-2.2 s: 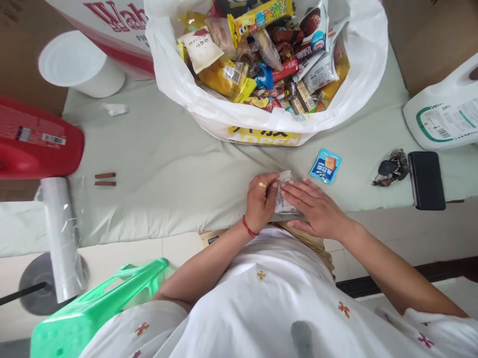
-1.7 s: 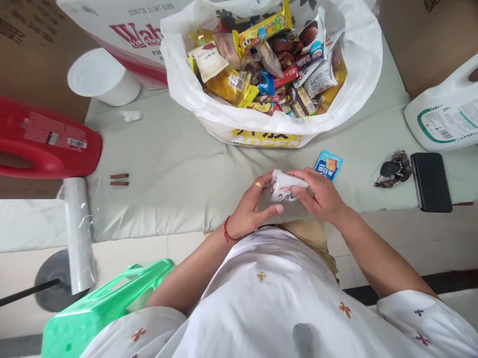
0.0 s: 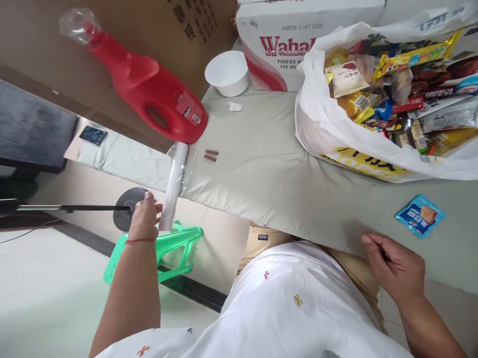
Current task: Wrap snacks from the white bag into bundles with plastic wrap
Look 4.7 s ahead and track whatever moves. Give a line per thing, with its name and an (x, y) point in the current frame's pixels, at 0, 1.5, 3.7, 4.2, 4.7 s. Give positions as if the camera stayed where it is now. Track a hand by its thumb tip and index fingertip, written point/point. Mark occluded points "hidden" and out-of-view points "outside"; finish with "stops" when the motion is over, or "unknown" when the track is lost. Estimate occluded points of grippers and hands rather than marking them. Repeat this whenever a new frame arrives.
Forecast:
roll of plastic wrap: (174, 185) (295, 206) (246, 215) (244, 213) (243, 205)
clear sheet of plastic wrap: hidden hidden (329, 214) (328, 208) (334, 231)
left hand: (159, 183)/(161, 199) (283, 202)/(287, 193) (260, 183)/(251, 183) (262, 181)/(251, 190) (253, 217)/(241, 215)
right hand: (362, 240)/(356, 238) (284, 187)/(295, 201) (395, 216)/(384, 222) (402, 223)/(409, 216) unknown

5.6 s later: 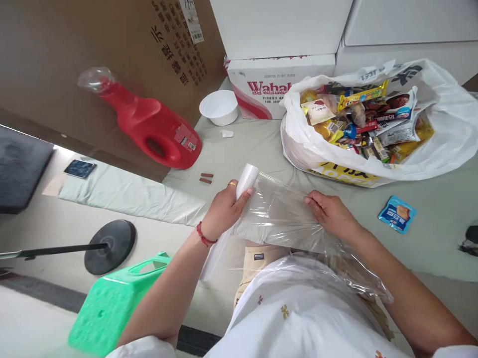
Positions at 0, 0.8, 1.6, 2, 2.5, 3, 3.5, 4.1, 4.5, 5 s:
roll of plastic wrap: (229, 223) (175, 209) (165, 205) stops
clear sheet of plastic wrap: (310, 229) (360, 262) (390, 252) (401, 257) (407, 265) (401, 260) (406, 272) (366, 254) (350, 227) (339, 209)
left hand: (252, 188)/(242, 195) (181, 184)/(176, 183) (267, 199)/(264, 200) (358, 208)/(352, 224) (365, 217)/(353, 231) (364, 226)/(342, 229) (367, 228)/(345, 229) (327, 229)/(312, 225) (311, 224)/(297, 221) (305, 202)/(293, 202)
right hand: (304, 200)/(308, 210) (348, 206)/(347, 212) (351, 192)/(348, 201) (351, 192)/(349, 202) (356, 197)/(354, 206) (353, 197)/(350, 206) (353, 200)/(350, 209) (344, 225)/(343, 220) (345, 208)/(343, 209) (359, 227)/(361, 210)

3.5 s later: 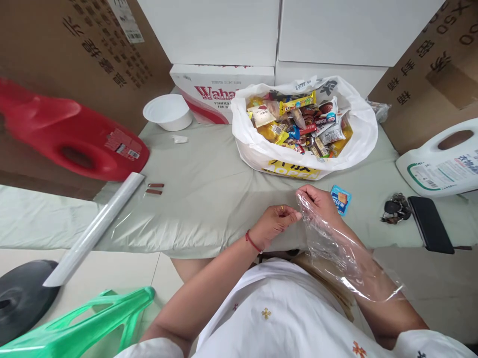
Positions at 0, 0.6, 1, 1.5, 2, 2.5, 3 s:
clear sheet of plastic wrap: (338, 247) (309, 238) (298, 217) (288, 202) (281, 217) (281, 210) (282, 210)
left hand: (306, 214)/(295, 220) (273, 221)/(264, 221) (262, 220)/(252, 220) (260, 200)/(249, 202) (247, 183)/(240, 185) (273, 206)/(262, 214) (269, 214)/(268, 215)
right hand: (297, 192)/(298, 201) (291, 215)/(293, 212) (292, 200)/(295, 202) (302, 215)/(304, 201) (293, 260)/(281, 258) (275, 249)/(270, 250) (318, 213)/(300, 228)

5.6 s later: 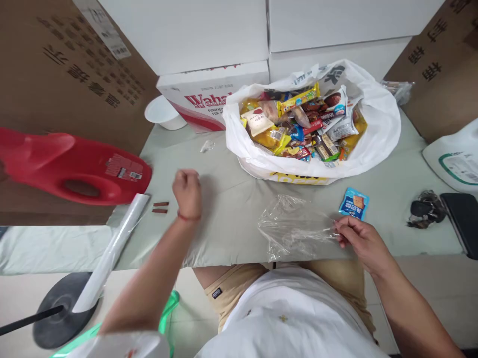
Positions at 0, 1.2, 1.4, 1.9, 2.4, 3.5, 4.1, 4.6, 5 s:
clear sheet of plastic wrap: (295, 227) (294, 226) (290, 228) (290, 233) (298, 234) (290, 240) (292, 248) (276, 234) (276, 232)
left hand: (194, 170)/(197, 179) (260, 240)/(253, 247) (262, 242)/(255, 249) (257, 241)/(253, 250) (263, 243)/(261, 247) (246, 214)/(249, 226) (241, 223)/(260, 222) (245, 225)/(237, 218) (262, 233)/(256, 212)

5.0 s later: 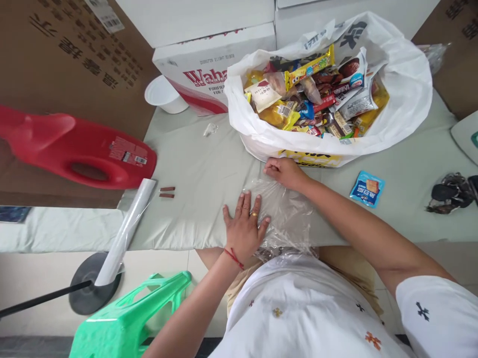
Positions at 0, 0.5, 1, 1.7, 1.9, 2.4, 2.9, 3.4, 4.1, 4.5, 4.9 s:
clear sheet of plastic wrap: (282, 216) (284, 215) (284, 211) (285, 213) (288, 218) (288, 215) (301, 205) (305, 206) (300, 207) (296, 207) (291, 205)
left hand: (268, 216)/(261, 196) (265, 215)/(255, 195) (259, 209)/(254, 190) (258, 208)/(253, 189) (258, 208)/(254, 189) (260, 209)/(254, 189) (265, 204)/(265, 185) (263, 199)/(265, 183) (256, 189)/(263, 181) (246, 214)/(253, 231) (256, 229)/(254, 241)
right hand: (263, 172)/(266, 177) (294, 191)/(301, 191) (330, 169)/(336, 175) (322, 244)/(327, 252) (329, 254)/(337, 265) (331, 211)/(335, 215) (341, 173)/(346, 177) (257, 256)/(273, 243) (271, 249)/(263, 249) (264, 244)/(260, 246) (290, 229)/(288, 205)

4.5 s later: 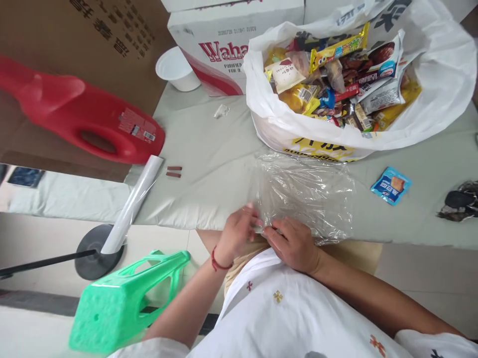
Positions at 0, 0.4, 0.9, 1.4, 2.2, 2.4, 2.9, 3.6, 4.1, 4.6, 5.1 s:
clear sheet of plastic wrap: (305, 197) (299, 195) (294, 199) (302, 204) (304, 200) (306, 200) (307, 201) (306, 203) stops
left hand: (254, 198)/(258, 217) (261, 215)/(258, 227) (228, 225)/(231, 222) (272, 191)/(269, 174) stops
right hand: (268, 230)/(264, 232) (296, 218)/(297, 194) (292, 220)/(294, 197) (324, 246)/(321, 224) (332, 166)/(337, 168) (333, 173)/(332, 171) (338, 170)/(346, 170) (333, 178)/(345, 176) (346, 172)/(344, 171) (343, 192)/(341, 189) (349, 183)/(348, 187)

